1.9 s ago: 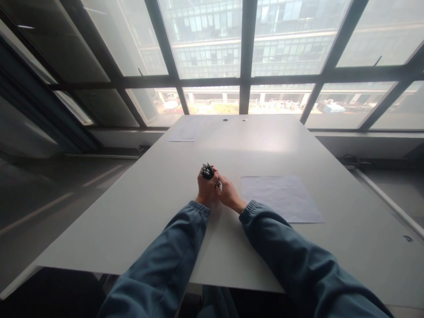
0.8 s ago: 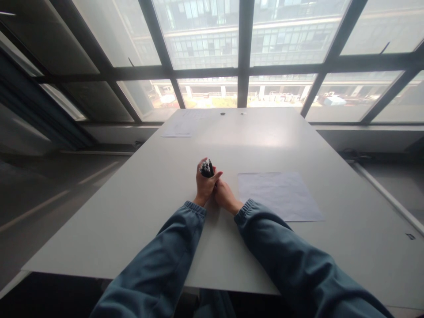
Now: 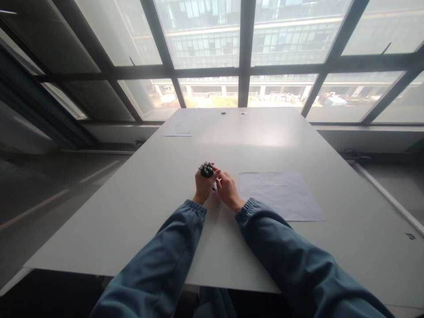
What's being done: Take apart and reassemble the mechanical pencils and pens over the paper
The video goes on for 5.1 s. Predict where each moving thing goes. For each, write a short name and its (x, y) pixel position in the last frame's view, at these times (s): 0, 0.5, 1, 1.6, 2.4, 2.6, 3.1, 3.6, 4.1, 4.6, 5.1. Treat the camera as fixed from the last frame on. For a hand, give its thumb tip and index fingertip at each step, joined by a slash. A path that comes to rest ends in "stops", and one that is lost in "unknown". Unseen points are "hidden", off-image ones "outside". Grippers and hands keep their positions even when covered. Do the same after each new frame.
bunch of pens and mechanical pencils: (209, 174) (207, 173) (205, 174) (209, 176) (197, 165) (198, 165) (201, 168) (200, 168) stops
left hand: (220, 171)/(214, 166) (216, 168)/(208, 162) (213, 168)/(207, 164) (213, 165)/(210, 160) (201, 168)/(199, 164) (201, 167)/(197, 165) (209, 167)/(194, 156) (201, 175)/(196, 165) (202, 170)/(196, 164) (201, 170)/(194, 162) (201, 173)/(193, 162)
right hand: (217, 180)/(213, 171) (211, 186)/(209, 173) (211, 187)/(209, 173) (224, 172)/(210, 170) (217, 174)/(211, 175) (216, 174)/(210, 175) (215, 174)/(208, 177) stops

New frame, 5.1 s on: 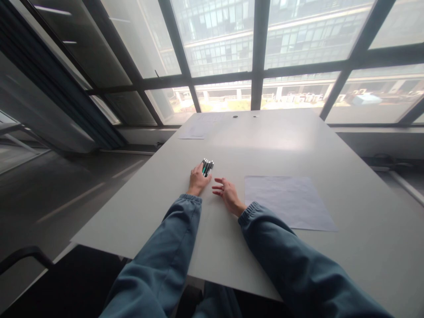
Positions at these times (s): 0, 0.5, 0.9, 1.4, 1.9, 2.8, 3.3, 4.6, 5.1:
clear pen with black grip: hidden hidden hidden hidden hidden (227, 169) (249, 172) (269, 178) (269, 180)
white sheet of paper: (286, 201) (286, 201) (286, 201) (286, 201) (286, 201) (286, 200) (279, 192) stops
left hand: (210, 173)/(203, 163) (209, 171)/(205, 165) (208, 182)/(200, 164) (203, 179)/(198, 163) (211, 174)/(210, 174) (226, 172)/(225, 173) (253, 175)/(254, 177) (255, 180)/(254, 177) (255, 182)/(252, 178)
right hand: (221, 176)/(215, 180) (221, 177)/(214, 180) (221, 177)/(215, 181) (221, 177)/(215, 181) (221, 178)/(215, 182) (249, 191)/(246, 188) (259, 179)/(255, 177) (288, 177)/(285, 176) (288, 180)/(287, 178)

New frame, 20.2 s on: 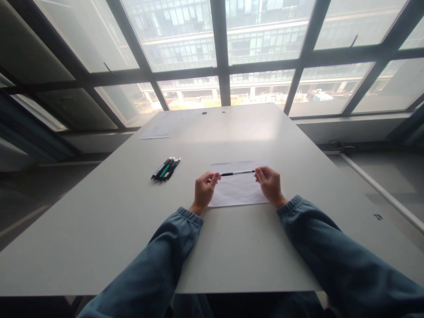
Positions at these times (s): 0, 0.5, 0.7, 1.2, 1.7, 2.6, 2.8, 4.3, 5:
right hand: (256, 168)/(255, 175) (256, 168)/(255, 175) (256, 168)/(255, 175) (256, 168)/(255, 176) (256, 168)/(255, 177) (257, 168)/(256, 179) (257, 168)/(257, 180) (258, 167)/(259, 182) (258, 167)/(259, 182)

